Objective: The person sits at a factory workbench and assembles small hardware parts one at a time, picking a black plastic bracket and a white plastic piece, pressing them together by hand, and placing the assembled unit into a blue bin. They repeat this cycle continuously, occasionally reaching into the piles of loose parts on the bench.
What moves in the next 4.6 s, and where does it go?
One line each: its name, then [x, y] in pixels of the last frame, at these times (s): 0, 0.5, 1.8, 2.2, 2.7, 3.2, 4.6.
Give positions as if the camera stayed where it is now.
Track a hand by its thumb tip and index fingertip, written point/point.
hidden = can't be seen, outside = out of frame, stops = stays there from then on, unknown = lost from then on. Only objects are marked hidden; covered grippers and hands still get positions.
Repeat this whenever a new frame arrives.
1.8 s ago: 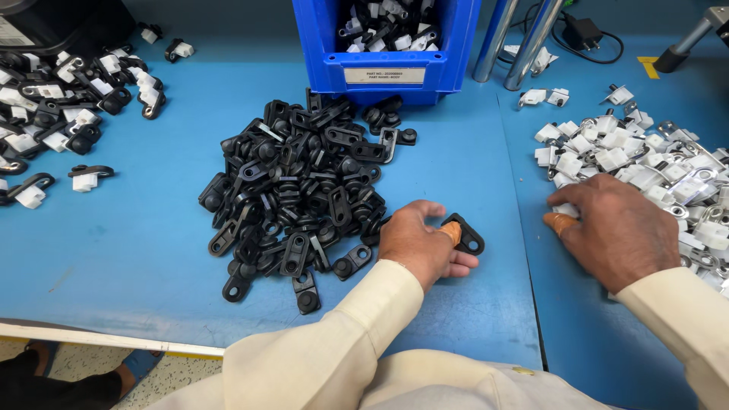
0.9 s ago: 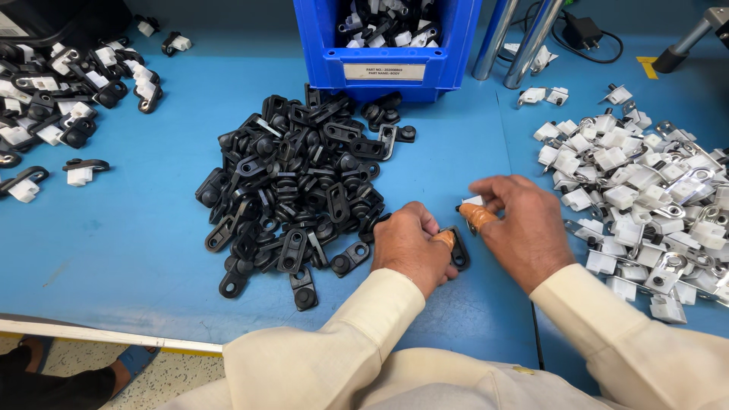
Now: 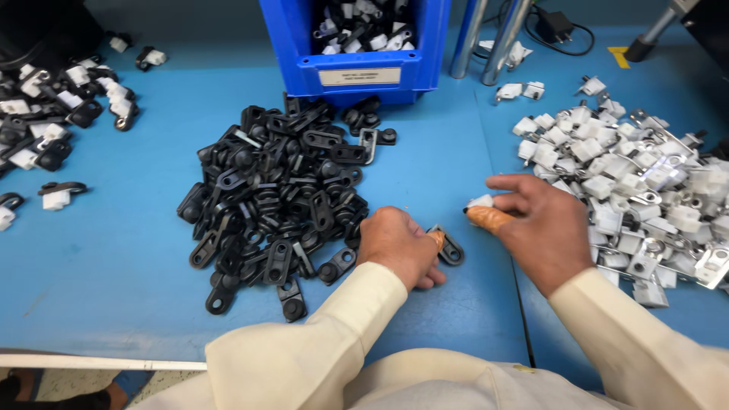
black plastic bracket: [448, 246] [481, 250] [469, 237] [472, 244] [461, 245] [460, 239] [455, 237]
white plastic piece with metal tab: [481, 204] [491, 225] [476, 225] [473, 221] [468, 221] [464, 231] [452, 231]
left hand: [436, 238]/[429, 245] [460, 241]/[450, 252] [461, 255]/[456, 249] [455, 240]/[456, 247] [445, 243]/[451, 243] [460, 249]/[451, 249] [452, 252]/[450, 247]
right hand: [478, 218]/[488, 186] [491, 241]/[498, 212] [479, 235]/[481, 214] [480, 227]/[472, 213] [468, 229]/[471, 215] [461, 222]/[465, 231] [489, 244]/[468, 233]

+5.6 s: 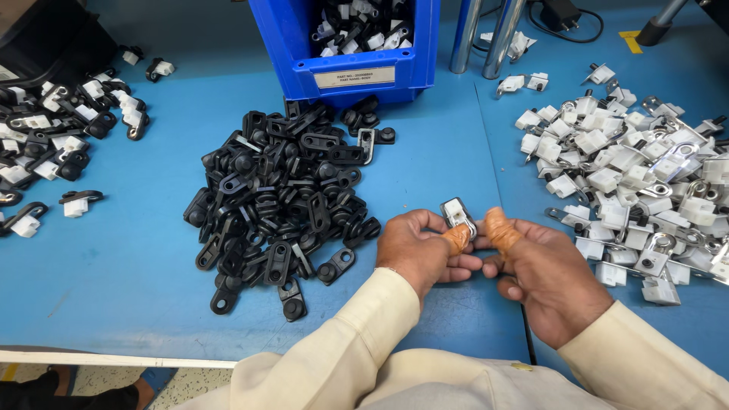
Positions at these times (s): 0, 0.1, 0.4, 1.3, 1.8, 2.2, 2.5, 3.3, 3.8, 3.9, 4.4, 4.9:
black plastic bracket: [459, 219] [463, 217] [468, 218] [469, 228] [471, 225] [487, 230] [487, 229] [489, 224] [484, 216] [479, 215] [479, 217] [467, 210]
white plastic piece with metal tab: [456, 213] [461, 211] [464, 212] [465, 226] [468, 224] [487, 231] [488, 228] [490, 224] [485, 213] [482, 213] [477, 215] [458, 207]
left hand: [461, 232]/[457, 231] [460, 236]/[459, 231] [465, 233]/[461, 230] [462, 247]/[460, 215] [468, 228]/[466, 219] [476, 249]/[475, 230] [474, 238]/[474, 231] [481, 242]/[475, 230] [475, 233]/[472, 224] [474, 238]/[470, 223] [479, 241]/[448, 200] [461, 219]/[453, 207]
right hand: [496, 220]/[482, 238] [489, 236]/[480, 240] [502, 233]/[489, 230] [490, 233]/[486, 238] [510, 217]/[494, 226] [516, 201]/[509, 220] [520, 208]/[504, 227] [505, 219]/[499, 228] [502, 206]/[494, 222] [501, 209]/[494, 218] [504, 207]/[495, 210] [496, 205]/[479, 204]

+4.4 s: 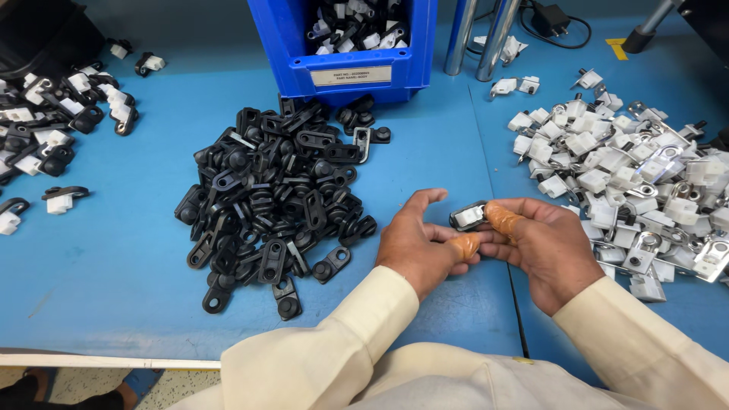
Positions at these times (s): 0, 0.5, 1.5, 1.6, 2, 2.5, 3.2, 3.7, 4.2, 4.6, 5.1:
black plastic bracket: [470, 218] [459, 211] [443, 199] [435, 211] hidden hidden hidden hidden hidden hidden hidden
white plastic piece with metal tab: [469, 215] [450, 207] [444, 191] [435, 206] hidden hidden hidden hidden hidden hidden hidden
black plastic bracket: hidden hidden hidden hidden hidden [395, 205] [438, 236] [440, 250] [435, 234] [430, 231] [437, 233]
white plastic piece with metal tab: [503, 87] [503, 87] [503, 87] [503, 87] [503, 87] [503, 87] [503, 87] [507, 92] [468, 155] [477, 177] [464, 181]
left hand: [471, 240]/[441, 200] [454, 219]/[446, 207] [395, 255]/[392, 237] [395, 268]/[393, 257] [394, 277]/[398, 271] [358, 228]/[359, 218] [433, 236]/[433, 229] [438, 253]/[431, 240] [431, 240]/[422, 226] [424, 241]/[422, 215] [425, 227]/[419, 220]
right hand: [495, 208]/[487, 211] [488, 206]/[471, 205] [464, 181]/[453, 190] [449, 190]/[442, 202] [414, 140]/[411, 140] [410, 214]/[405, 199] [517, 138]/[526, 116] [504, 101]/[497, 80] [479, 166]/[470, 148] [497, 172]/[498, 155] [462, 194]/[471, 164]

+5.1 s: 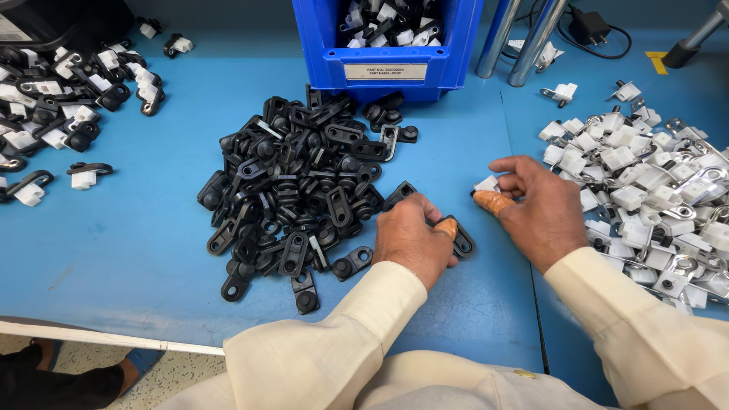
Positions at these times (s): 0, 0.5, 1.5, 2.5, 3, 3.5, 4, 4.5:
black plastic bracket: [457, 237] [444, 243] [445, 241] [447, 250] [437, 233] [441, 244] stops
white plastic piece with metal tab: [486, 187] [489, 202] [458, 224] [448, 229] [448, 222] [446, 224] [450, 222] [448, 237]
left hand: [445, 230]/[439, 223] [429, 241]/[435, 220] [431, 235]/[423, 233] [436, 233]/[425, 223] [439, 249]/[431, 249] [425, 232]/[433, 234] [436, 246]/[433, 247] [445, 252]/[437, 252]
right hand: [483, 199]/[495, 170] [489, 216]/[491, 187] [457, 236]/[464, 209] [446, 239]/[448, 216] [458, 232]/[443, 209] [461, 231]/[442, 209] [454, 227]/[449, 225] [454, 226]/[449, 233]

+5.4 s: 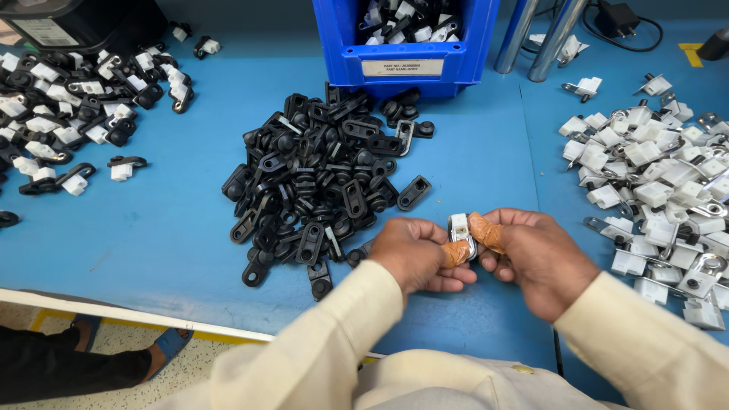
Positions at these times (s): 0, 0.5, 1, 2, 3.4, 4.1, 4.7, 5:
black plastic bracket: [461, 237] [457, 218] [467, 216] [475, 225] [498, 224] [495, 218] [500, 222] [494, 223]
white plastic piece with metal tab: [459, 228] [455, 210] [461, 206] [474, 223] [501, 220] [495, 214] [497, 218] [493, 221]
left hand: [463, 244]/[461, 248] [454, 232]/[459, 230] [465, 225]/[461, 227] [483, 240]/[483, 215] [486, 248]/[486, 229] [485, 232]/[484, 226] [510, 251]/[485, 214] [483, 238]/[482, 215]
right hand: [481, 228]/[474, 234] [484, 234]/[473, 234] [508, 221]/[484, 230] [510, 232]/[498, 229] [530, 234]/[517, 224] [516, 239]/[495, 228] [528, 221]/[516, 222] [522, 227]/[509, 205]

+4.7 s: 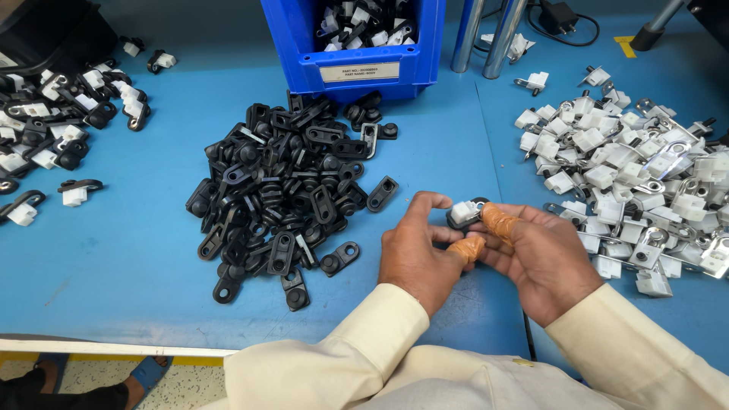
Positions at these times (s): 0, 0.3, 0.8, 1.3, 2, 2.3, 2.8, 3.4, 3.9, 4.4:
black plastic bracket: [468, 215] [462, 217] [441, 215] hidden hidden hidden hidden hidden hidden hidden
white plastic piece with metal tab: [465, 212] [460, 215] [438, 212] hidden hidden hidden hidden hidden hidden hidden
black plastic bracket: [383, 194] [383, 194] [383, 194] [383, 194] [402, 210] [410, 217] [422, 228] [430, 231] [433, 241] [462, 224]
white plastic piece with metal tab: [535, 81] [535, 81] [535, 81] [534, 81] [533, 81] [542, 86] [473, 180] [475, 171] [468, 188] [485, 197]
left hand: [478, 242]/[452, 209] [452, 232]/[449, 210] [424, 230]/[422, 206] [420, 259]/[412, 246] [392, 209]/[392, 191] [395, 211]/[400, 190] [426, 220]/[411, 210] [426, 225]/[412, 217] [433, 232]/[415, 227] [453, 210]/[441, 223]
right hand: [493, 212]/[483, 213] [488, 218]/[475, 198] [470, 188]/[452, 205] [486, 52]/[484, 52] [518, 99]/[518, 68] [522, 108]/[545, 62] [484, 157]/[484, 164] [484, 189]/[461, 157] [472, 201]/[470, 179] [487, 207]/[487, 190]

